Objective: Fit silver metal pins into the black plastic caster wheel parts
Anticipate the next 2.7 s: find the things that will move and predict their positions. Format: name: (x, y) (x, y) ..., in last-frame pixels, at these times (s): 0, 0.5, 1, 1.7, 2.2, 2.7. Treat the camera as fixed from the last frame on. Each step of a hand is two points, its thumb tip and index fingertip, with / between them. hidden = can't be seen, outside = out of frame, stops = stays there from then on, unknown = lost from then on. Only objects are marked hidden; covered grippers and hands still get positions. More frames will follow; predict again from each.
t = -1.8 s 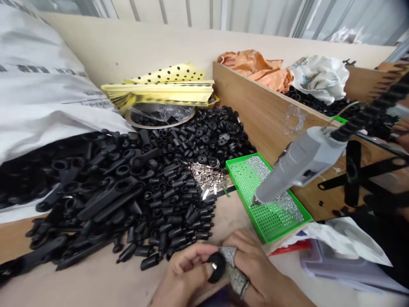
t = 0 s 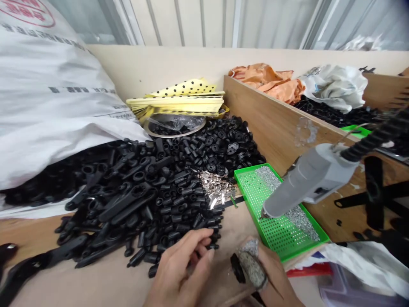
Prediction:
round black plastic wheel part: (238, 268) (235, 252) (237, 238) (238, 241) (241, 245) (241, 243)
small silver metal pin: hidden (228, 257) (228, 242) hidden hidden hidden
black plastic cylindrical sleeve: hidden hidden (214, 247) (224, 245) (227, 245) (228, 241)
left hand: (210, 249)/(214, 234) (195, 233)/(205, 224) (212, 241)/(216, 238) (224, 228)/(227, 241) (227, 227)/(229, 241) (228, 228)/(228, 244)
right hand: (248, 263)/(242, 246) (235, 239)/(235, 253) (240, 226)/(233, 231) (250, 236)/(242, 242) (251, 238)/(242, 245) (249, 238)/(242, 246)

